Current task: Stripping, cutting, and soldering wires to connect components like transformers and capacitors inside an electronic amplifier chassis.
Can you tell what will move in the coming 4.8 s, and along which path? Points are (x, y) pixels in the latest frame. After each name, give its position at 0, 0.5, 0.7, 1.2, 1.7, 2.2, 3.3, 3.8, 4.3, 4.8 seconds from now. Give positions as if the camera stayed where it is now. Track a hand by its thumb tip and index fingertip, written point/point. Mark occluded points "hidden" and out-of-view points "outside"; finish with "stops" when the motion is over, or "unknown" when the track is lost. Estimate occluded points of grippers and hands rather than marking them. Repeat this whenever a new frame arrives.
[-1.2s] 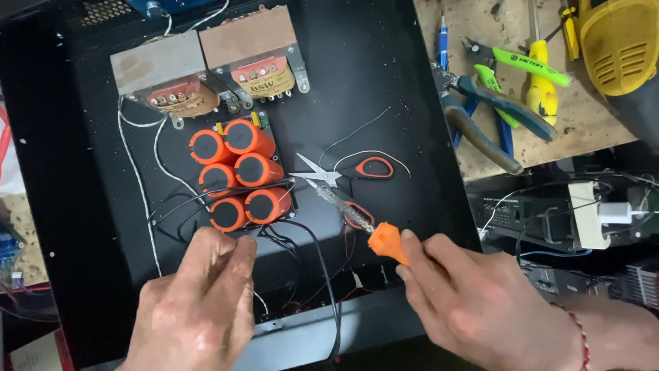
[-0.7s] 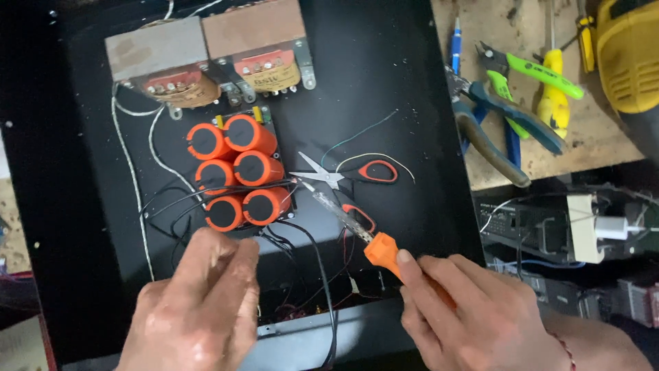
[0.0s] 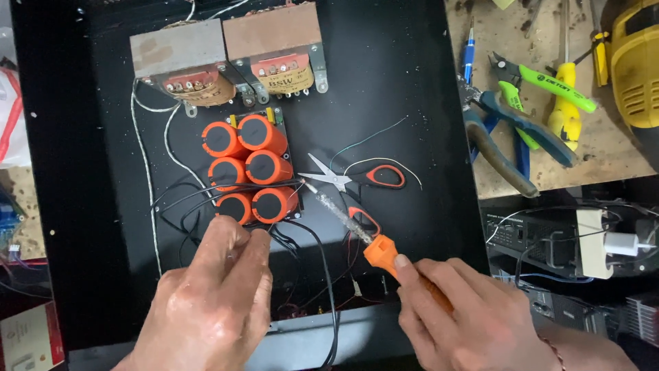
left hand: (255, 264)/(266, 251) (259, 259)/(268, 243) (259, 258)/(268, 246) (262, 254)/(272, 238) (268, 243)/(270, 242) (273, 235)/(273, 234) (282, 224)/(278, 219) (283, 224)/(281, 220) (282, 222)/(279, 218) (281, 219)/(279, 221)

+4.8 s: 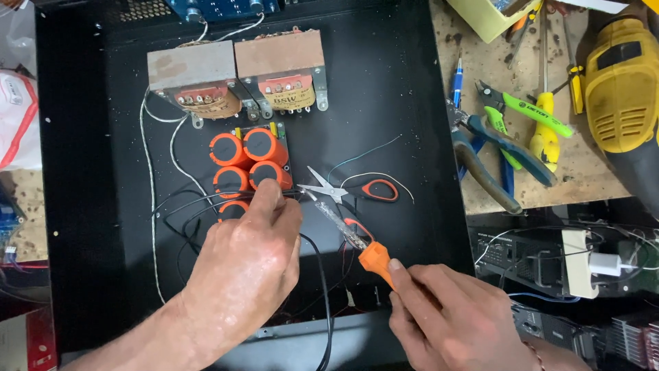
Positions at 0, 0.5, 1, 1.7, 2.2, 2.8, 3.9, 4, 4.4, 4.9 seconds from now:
orange-handled soldering iron: (373, 257) (374, 255) (377, 256) (374, 257) (372, 257) (374, 256) (385, 252) (391, 245) (387, 237) (387, 235)
blue solder spool with yellow label: hidden hidden hidden hidden hidden hidden hidden (258, 263) (244, 276) (240, 276)
left hand: (282, 226)/(280, 229) (284, 221)/(281, 226) (283, 222)/(280, 228) (285, 219)/(282, 225) (285, 216)/(284, 219) (280, 215)/(280, 217) (270, 248)/(281, 230) (258, 279)/(273, 264) (260, 271)/(256, 234) (218, 222)/(219, 190)
right hand: (395, 295)/(389, 266) (397, 292)/(389, 264) (398, 292)/(392, 264) (397, 292)/(390, 265) (394, 294)/(387, 266) (397, 294)/(389, 266) (410, 287)/(403, 261) (415, 281)/(409, 255) (410, 272)/(406, 251) (408, 274)/(407, 242)

